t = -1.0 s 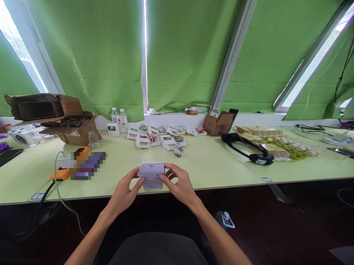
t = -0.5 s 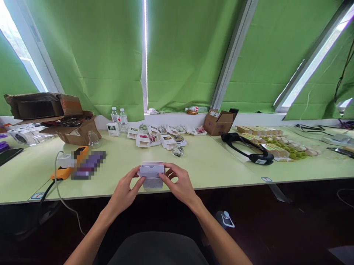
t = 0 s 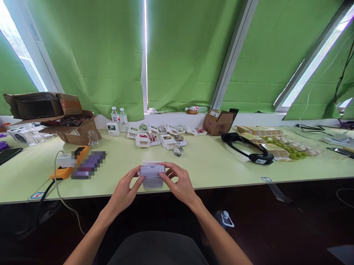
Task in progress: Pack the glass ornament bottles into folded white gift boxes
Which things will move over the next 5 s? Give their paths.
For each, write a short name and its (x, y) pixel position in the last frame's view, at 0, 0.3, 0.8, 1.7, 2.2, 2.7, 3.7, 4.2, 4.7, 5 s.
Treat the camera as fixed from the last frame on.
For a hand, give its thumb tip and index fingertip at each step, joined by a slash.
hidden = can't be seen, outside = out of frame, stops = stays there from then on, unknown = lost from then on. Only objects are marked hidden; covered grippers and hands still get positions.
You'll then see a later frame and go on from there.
left hand: (142, 178)/(145, 168) (142, 178)/(145, 168) (143, 178)/(145, 168) (144, 180)/(146, 166) (144, 180)/(147, 169) (145, 181)/(147, 170) (144, 181)/(146, 169) (148, 184)/(146, 168) stops
right hand: (162, 174)/(159, 166) (163, 174)/(159, 166) (164, 173)/(160, 172) (163, 176)/(158, 175) (163, 177)/(157, 176) (163, 177)/(156, 176) (161, 180)/(155, 177) (158, 180)/(155, 177) (159, 179)/(154, 170) (159, 179)/(155, 168)

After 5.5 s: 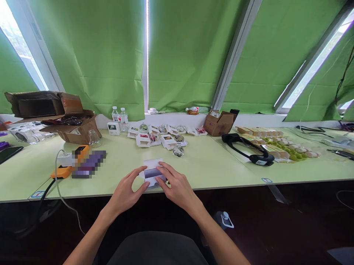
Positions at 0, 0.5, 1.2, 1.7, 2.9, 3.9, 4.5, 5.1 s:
white gift box: (153, 174) (153, 174) (153, 175) (153, 176) (148, 169) (139, 166) (131, 160) (129, 158)
left hand: (147, 183)/(147, 168) (147, 184)/(147, 167) (145, 185)/(148, 169) (144, 185)/(147, 170) (139, 176)/(141, 166) (136, 177)/(138, 169) (136, 176)/(130, 164) (135, 175)/(130, 165)
right hand: (159, 180)/(156, 168) (160, 178)/(157, 166) (159, 179)/(157, 167) (159, 179)/(157, 169) (161, 180)/(158, 168) (163, 185)/(160, 178) (171, 174)/(170, 169) (183, 163)/(182, 155)

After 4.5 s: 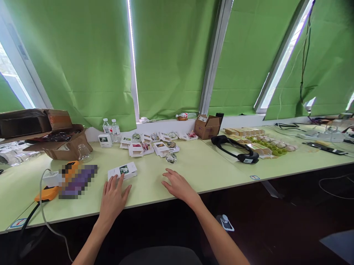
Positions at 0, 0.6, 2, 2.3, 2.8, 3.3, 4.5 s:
round glass ornament bottle: (171, 158) (171, 158) (166, 159) (162, 162) (155, 166) stops
left hand: (129, 188)/(122, 176) (128, 187)/(122, 178) (129, 189)/(128, 186) stops
right hand: (164, 182)/(163, 176) (175, 169)/(174, 161) (170, 161)/(169, 155) (166, 163)/(164, 157) (160, 167)/(158, 161) (163, 164)/(161, 159) (167, 166)/(164, 162)

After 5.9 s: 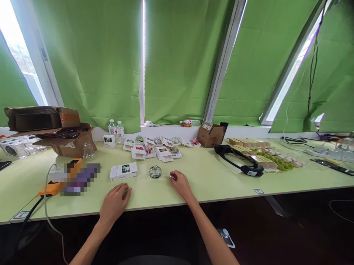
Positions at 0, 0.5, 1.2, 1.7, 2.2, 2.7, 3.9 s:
small silver bottle cap: (172, 177) (171, 176) (174, 175) (175, 175) hidden hidden (179, 172)
right hand: (171, 178)/(170, 175) (171, 178)/(167, 176) (174, 177)/(170, 172) (176, 177)/(172, 170) (176, 175)/(176, 167) (172, 175)/(168, 171) (159, 188)/(158, 169)

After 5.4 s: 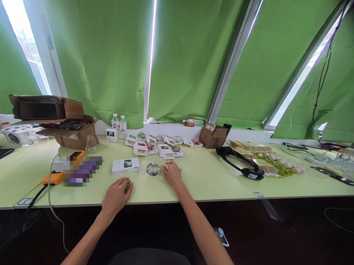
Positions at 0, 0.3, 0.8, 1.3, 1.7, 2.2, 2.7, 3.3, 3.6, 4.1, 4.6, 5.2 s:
small clear bottle stopper: hidden hidden (164, 167) (164, 168) (162, 169) (163, 168) (163, 168) (164, 168) (163, 167) (162, 160) (157, 160) (155, 160)
left hand: (132, 185)/(131, 183) (132, 185)/(131, 183) (137, 181)/(136, 180) (151, 172)/(147, 166) (155, 173)/(155, 168) (154, 174)/(153, 171) (154, 174)/(153, 171) (153, 174)/(153, 171) (153, 174)/(153, 171) (153, 173)/(152, 171) (153, 169)/(153, 168) (151, 165)/(151, 171)
right hand: (165, 167)/(165, 165) (166, 169)/(166, 168) (166, 167)/(166, 168) (165, 169)/(165, 169) (164, 169)/(164, 170) (164, 169)/(164, 170) (165, 170)/(164, 168) (165, 170)/(164, 169) (165, 168)/(163, 166) (163, 160)/(163, 160) (158, 161)/(158, 159) (156, 162)/(156, 159)

